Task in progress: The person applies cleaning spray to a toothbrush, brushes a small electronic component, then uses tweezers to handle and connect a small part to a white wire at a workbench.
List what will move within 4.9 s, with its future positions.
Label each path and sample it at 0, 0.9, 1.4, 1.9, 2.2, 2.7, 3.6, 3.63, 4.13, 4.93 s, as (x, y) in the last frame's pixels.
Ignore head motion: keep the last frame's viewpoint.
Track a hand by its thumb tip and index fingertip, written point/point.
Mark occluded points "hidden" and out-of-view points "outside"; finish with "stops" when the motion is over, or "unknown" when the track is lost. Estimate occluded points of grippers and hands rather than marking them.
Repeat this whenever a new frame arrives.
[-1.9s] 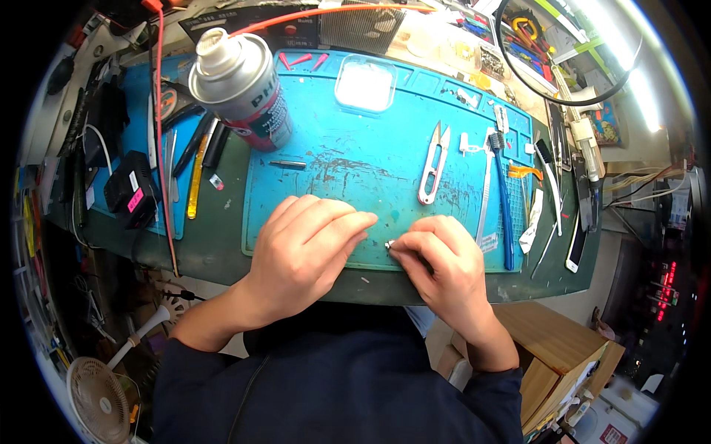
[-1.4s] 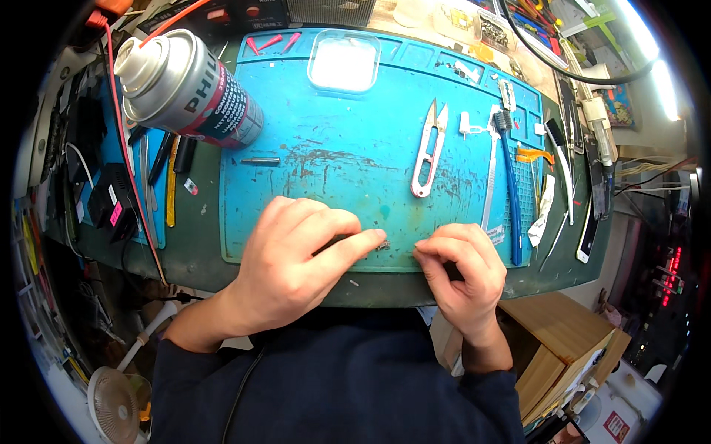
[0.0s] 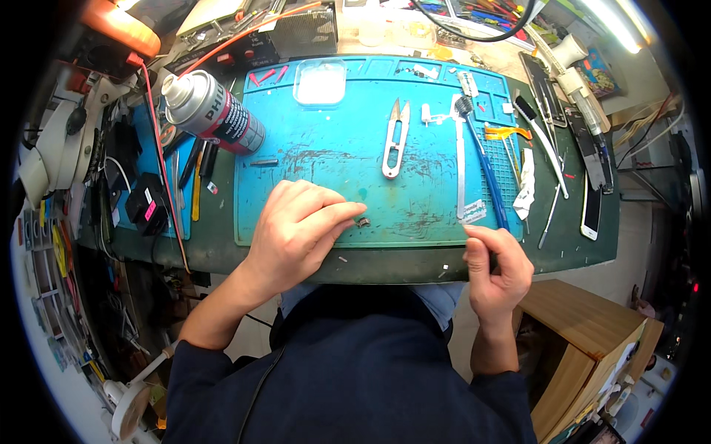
tiny dark connector component: (363, 222) hidden hidden hidden hidden hidden hidden hidden hidden (342, 191)
white multi-plug charging cable: hidden (672, 126) (672, 126) (654, 161) (644, 234) (554, 252) (458, 271) (453, 266) (536, 264) (495, 233)
left hand: (350, 224)/(362, 208) (383, 216)/(402, 200) (382, 211)/(402, 195) (383, 207)/(394, 203) (407, 248)/(418, 243) (449, 331)/(456, 332) (412, 394)/(422, 392) (405, 389)/(415, 387) (360, 224)/(369, 214) (332, 196)/(343, 180)

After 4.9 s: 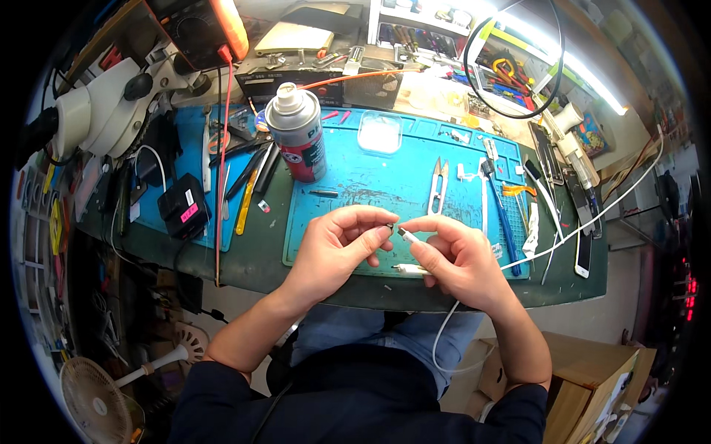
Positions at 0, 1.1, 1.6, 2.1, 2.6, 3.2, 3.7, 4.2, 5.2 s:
tiny dark connector component: (392, 228) (412, 225) (381, 224) (395, 240) (393, 236) (397, 238) (398, 243) (401, 246) (405, 251)
white multi-plug charging cable: (517, 263) (518, 268) (511, 283) (515, 278) stops
left hand: (385, 230)/(393, 219) (377, 245)/(405, 223) (370, 221)/(383, 216) (383, 236)/(396, 224) (382, 233)/(392, 223) (385, 238)/(397, 225) (388, 243)/(400, 230) (390, 246)/(402, 236) (395, 255)/(404, 244)
right hand: (413, 250)/(406, 242) (409, 237)/(414, 228) (393, 283)/(413, 270) (412, 254)/(411, 247) (417, 249)/(415, 240) (413, 253)/(414, 252) (413, 253)/(422, 262) (412, 253)/(422, 264) (414, 258)/(425, 267)

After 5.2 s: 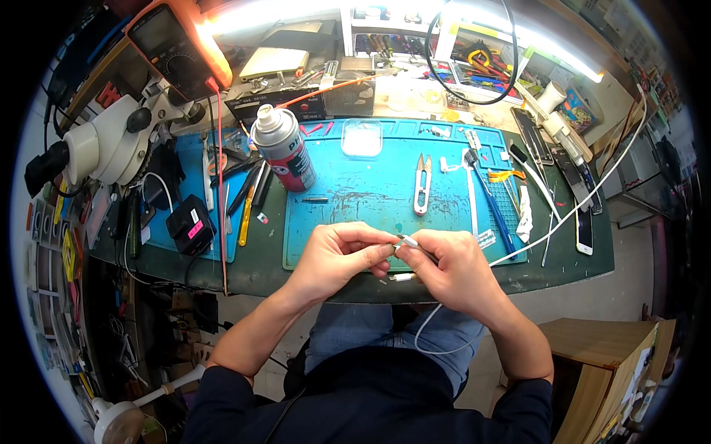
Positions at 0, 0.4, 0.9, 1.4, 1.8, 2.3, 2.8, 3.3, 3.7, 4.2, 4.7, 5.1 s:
tiny dark connector component: (396, 246) (396, 244) (398, 256) (412, 247) (410, 250) (403, 259) (406, 255) (406, 255) (409, 258) (413, 234) (402, 235) (397, 234)
white multi-plug charging cable: (508, 258) (507, 255) (509, 259) (524, 259) (519, 260) (522, 247) (521, 246) (523, 246) (527, 246) (583, 245) (589, 259) (591, 239)
left hand: (386, 250)/(394, 240) (386, 245)/(392, 238) (390, 258)/(394, 255) (386, 246)/(391, 243) (371, 231)/(375, 228) (392, 256)/(399, 256) (392, 250)/(405, 252) (392, 249)/(405, 251) (396, 256)/(410, 256) (404, 238)/(409, 233) (391, 236)/(396, 233) (387, 236)/(390, 229)
right hand: (403, 251)/(416, 259) (405, 249)/(417, 258) (406, 262)/(418, 267) (425, 255)/(431, 256) (423, 255)/(424, 257) (414, 263)/(410, 247) (414, 257)/(415, 246) (416, 259)/(417, 248) (424, 258)/(424, 249) (533, 130)/(533, 100) (547, 185)/(552, 184) (559, 189)/(550, 173)

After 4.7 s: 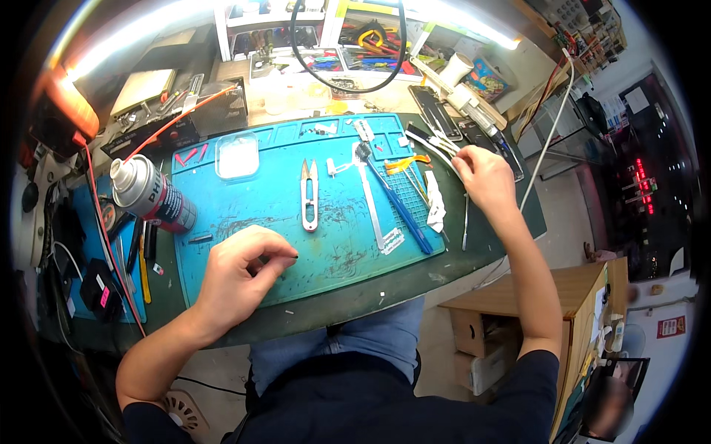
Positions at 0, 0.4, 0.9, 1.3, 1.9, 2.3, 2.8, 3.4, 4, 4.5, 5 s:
tiny dark connector component: (297, 256) (291, 256) (286, 262) (287, 266) stops
white multi-plug charging cable: (517, 228) (514, 207) stops
long metal tweezers: hidden hidden (383, 268) (363, 272) (355, 261) (355, 262) (353, 254) stops
left hand: (286, 260)/(290, 256) (282, 260)/(283, 253) (276, 267)/(273, 259) (276, 273)/(273, 265) (278, 278)/(278, 264) stops
right hand: (457, 162)/(463, 159) (472, 165)/(459, 149) (356, 284)/(359, 267) (329, 300)/(331, 260) (320, 281)/(328, 254) (316, 279)/(322, 254) stops

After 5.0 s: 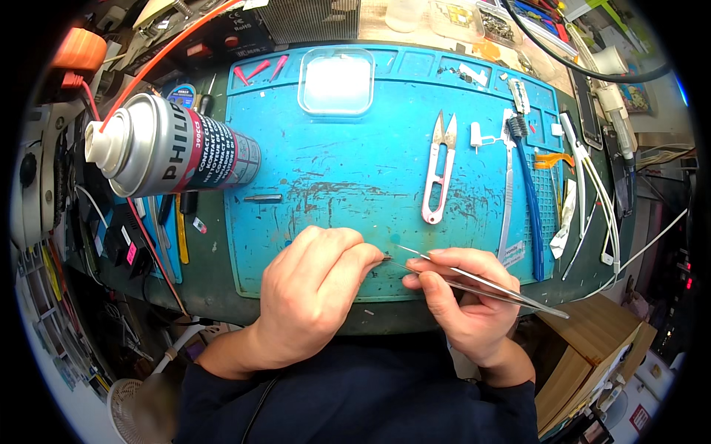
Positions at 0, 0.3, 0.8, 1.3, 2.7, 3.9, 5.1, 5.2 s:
tiny dark connector component: (387, 258) (386, 257) (385, 256) (385, 256) hidden (375, 279) (361, 254) (361, 254)
long metal tweezers: (482, 285) (479, 288) (469, 306) (458, 320) (440, 252) (522, 300) (458, 328) (458, 328)
left hand: (361, 262)/(370, 252) (360, 266)/(369, 253) (359, 260)/(368, 251) (362, 260)/(370, 252) (366, 247)/(371, 241) (368, 284)/(368, 267) (342, 256)/(365, 237) (341, 255)/(365, 238)
right hand: (420, 280)/(430, 250) (414, 282)/(423, 251) (403, 288)/(416, 259) (400, 294)/(412, 270) (447, 250)/(444, 245) (569, 282)/(501, 280) (402, 310)/(436, 293) (402, 310)/(436, 293)

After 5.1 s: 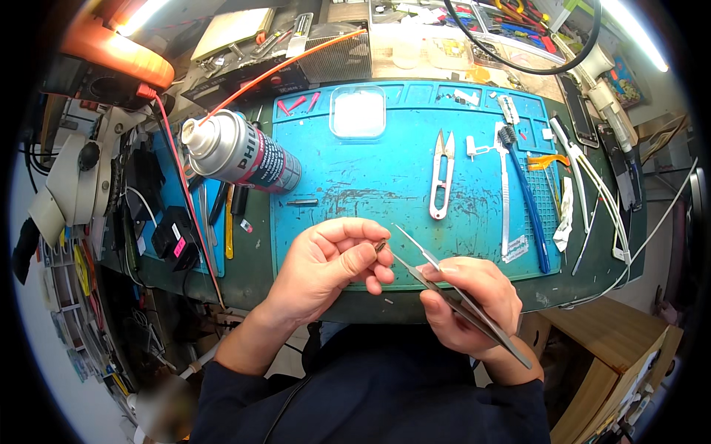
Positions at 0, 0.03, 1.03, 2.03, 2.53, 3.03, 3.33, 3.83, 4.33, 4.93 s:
tiny dark connector component: (380, 245) (380, 245) (383, 248) (384, 251) (384, 251) (386, 251) (393, 253) (384, 246) stops
long metal tweezers: (462, 302) (462, 302) (470, 295) (477, 284) (480, 278) (478, 280) (484, 282) (484, 286) (477, 293) (471, 298)
left hand: (364, 245)/(384, 233) (364, 244)/(384, 234) (369, 243)/(382, 241) (371, 247)/(385, 243) (372, 248)/(386, 244) (371, 246)/(387, 243) (380, 253)/(391, 245) (370, 243)/(384, 241) stops

